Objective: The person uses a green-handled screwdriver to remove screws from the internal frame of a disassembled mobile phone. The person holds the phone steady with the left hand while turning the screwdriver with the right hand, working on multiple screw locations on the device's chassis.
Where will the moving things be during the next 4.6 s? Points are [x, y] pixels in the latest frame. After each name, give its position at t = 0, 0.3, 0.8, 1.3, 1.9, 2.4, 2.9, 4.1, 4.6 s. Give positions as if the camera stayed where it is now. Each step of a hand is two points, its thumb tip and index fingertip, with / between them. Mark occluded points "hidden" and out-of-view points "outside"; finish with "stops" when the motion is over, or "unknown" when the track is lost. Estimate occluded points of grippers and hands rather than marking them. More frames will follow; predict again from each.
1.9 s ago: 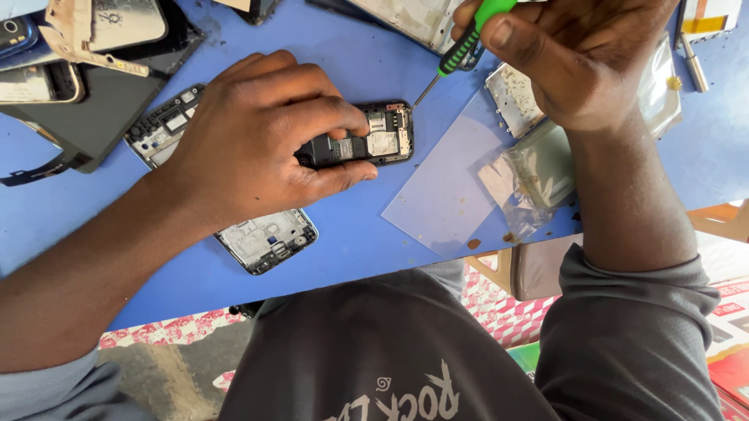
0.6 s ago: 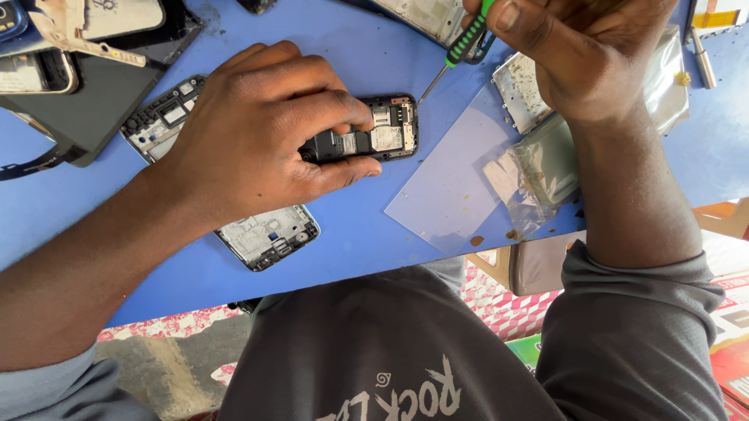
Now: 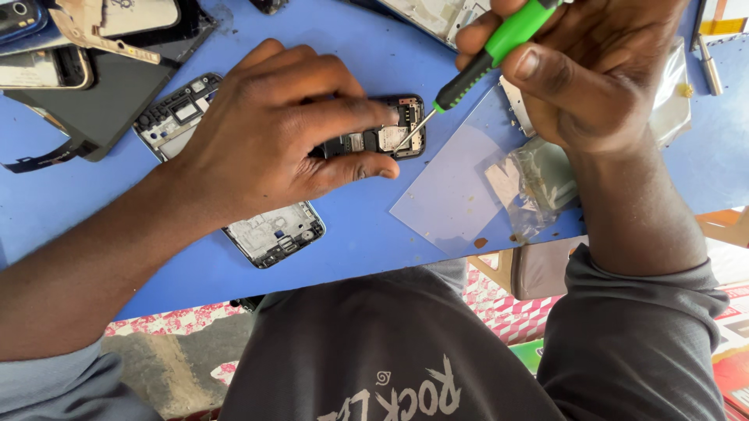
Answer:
green and black screwdriver: [510, 35] [508, 35] [508, 40] [515, 48] [498, 62] [489, 68] [504, 77] [532, 61] [536, 58]
left hand: [381, 189]/[376, 127] [385, 171]/[379, 148] [385, 168]/[373, 146] [379, 154]/[362, 139] [373, 154]/[353, 143] [373, 152]/[350, 147] [372, 154]/[359, 141] [379, 159]/[365, 143] [383, 163]/[366, 143]
right hand: [515, 43]/outside [511, 45]/outside [506, 53]/outside [506, 62]/outside [499, 81]/outside [491, 85]/outside [486, 89]/outside [511, 86]/outside [516, 84]/outside

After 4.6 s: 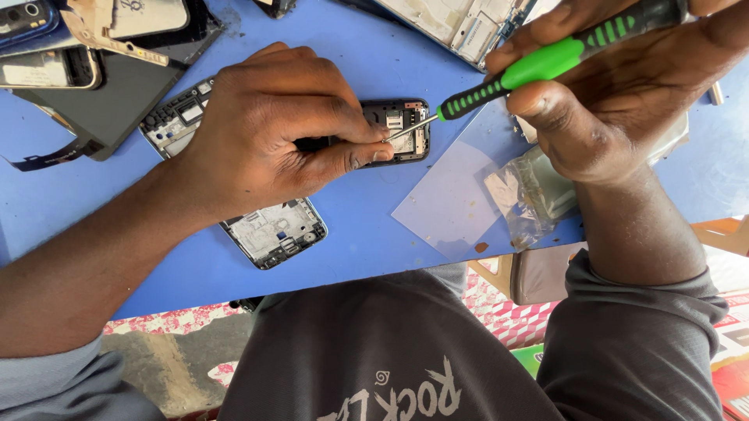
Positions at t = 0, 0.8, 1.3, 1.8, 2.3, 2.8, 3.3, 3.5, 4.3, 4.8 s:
green and black screwdriver: [540, 66] [554, 102] [552, 87] [550, 89] [544, 91] [543, 104] [545, 102] [543, 102] [554, 92] [555, 90]
left hand: [386, 166]/[369, 146] [382, 145]/[364, 138] [372, 132]/[365, 122] [381, 141]/[366, 128] [382, 135]/[356, 130] [379, 127]/[356, 124] [381, 115]/[346, 116] [377, 120]/[343, 117] [375, 126]/[354, 113] [377, 131]/[352, 120]
right hand: [519, 90]/outside [515, 133]/[607, 35] [525, 109]/[682, 3] [518, 112]/[660, 14] [516, 111]/[625, 28] [513, 112]/[669, 32] [511, 134]/[666, 59] [510, 138]/[658, 57] [546, 120]/[656, 50] [546, 117]/[656, 44]

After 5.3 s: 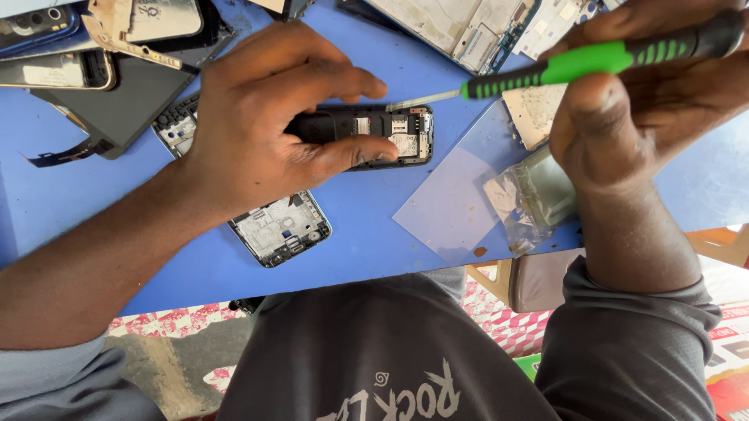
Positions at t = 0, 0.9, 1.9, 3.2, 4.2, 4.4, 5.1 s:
green and black screwdriver: [583, 63] [580, 56] [510, 73] [454, 119] [448, 132] [452, 143] [446, 96]
black phone with open back: [353, 138] [361, 137] [368, 143] [372, 153] [373, 153] [373, 153] [370, 147]
left hand: [386, 163]/[371, 94] [378, 177]/[381, 112] [388, 199]/[419, 74] [389, 214]/[427, 79] [398, 213]/[432, 49] [398, 210]/[433, 43] [396, 199]/[423, 22]
right hand: [575, 97]/[687, 21] [564, 84]/[701, 1] [505, 81]/[631, 15] [460, 144]/[522, 75] [442, 157]/[536, 115] [435, 165]/[526, 136] [444, 133]/[510, 76]

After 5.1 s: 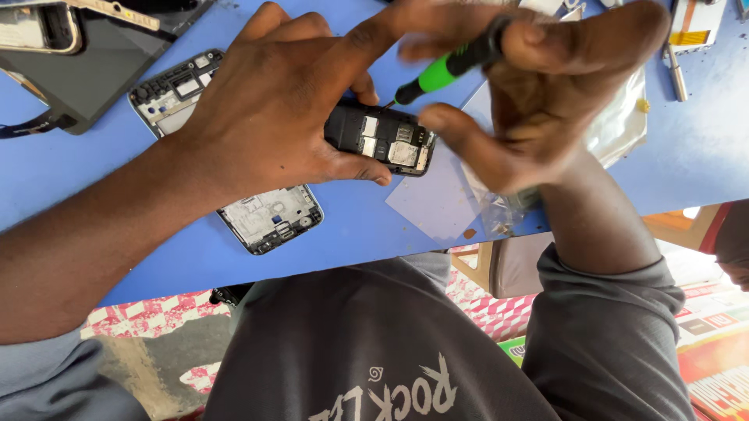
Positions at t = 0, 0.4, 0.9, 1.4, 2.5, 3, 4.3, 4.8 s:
green and black screwdriver: [438, 76] [436, 81] [438, 116] [445, 112] [482, 122] [465, 132] [442, 146] [443, 135]
black phone with open back: [358, 131] [357, 131] [358, 132] [363, 135] [364, 139] [367, 115] stops
left hand: [383, 185]/outside [382, 189]/[415, 11] [381, 192]/[414, 50] [388, 197]/[416, 57] [385, 194]/[456, 28] [339, 134]/[388, 74] [350, 216]/[419, 60] [352, 220]/[426, 55]
right hand: [433, 116]/[506, 54] [413, 112]/[489, 30] [445, 159]/[502, 119] [447, 137]/[489, 110] [466, 152]/[562, 104] [452, 149]/[533, 106] [427, 194]/[500, 151] [411, 192]/[453, 150]

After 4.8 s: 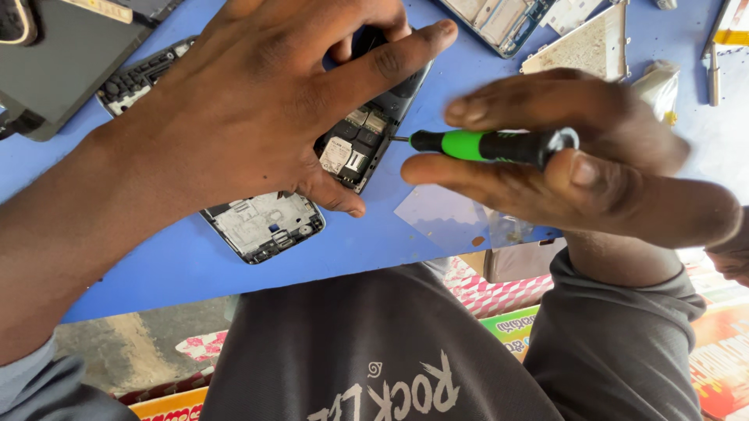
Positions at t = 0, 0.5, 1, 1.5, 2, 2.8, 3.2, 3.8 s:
green and black screwdriver: [465, 145] [453, 151] [450, 155] [465, 172] [449, 153] [444, 167] [457, 155] [462, 156]
left hand: [353, 216]/[446, 44] [353, 219]/[445, 38] [352, 227]/[440, 42] [350, 226]/[442, 44] [349, 225]/[442, 44] [350, 230]/[443, 45] stops
right hand: [420, 196]/[486, 184] [448, 199]/[525, 158] [466, 174]/[539, 151] [496, 178]/[508, 157] [443, 207]/[535, 161] [464, 231]/[448, 140] [460, 198]/[510, 161] [514, 196]/[460, 131]

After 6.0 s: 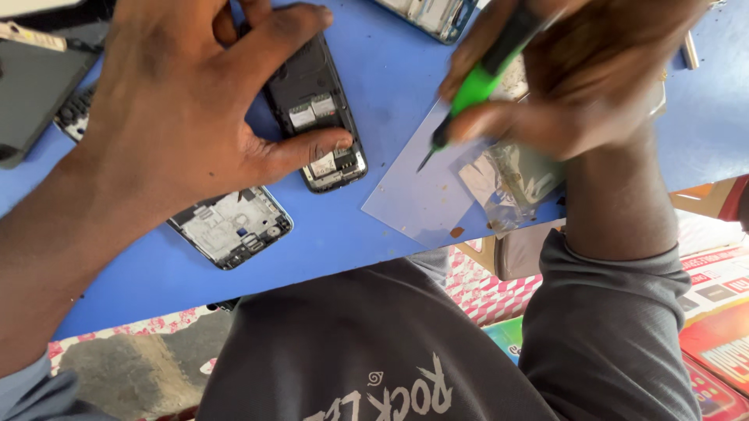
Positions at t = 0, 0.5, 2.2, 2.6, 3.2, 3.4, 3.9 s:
green and black screwdriver: hidden [426, 112] [438, 79] [439, 83] [437, 123] [441, 147] [420, 196]

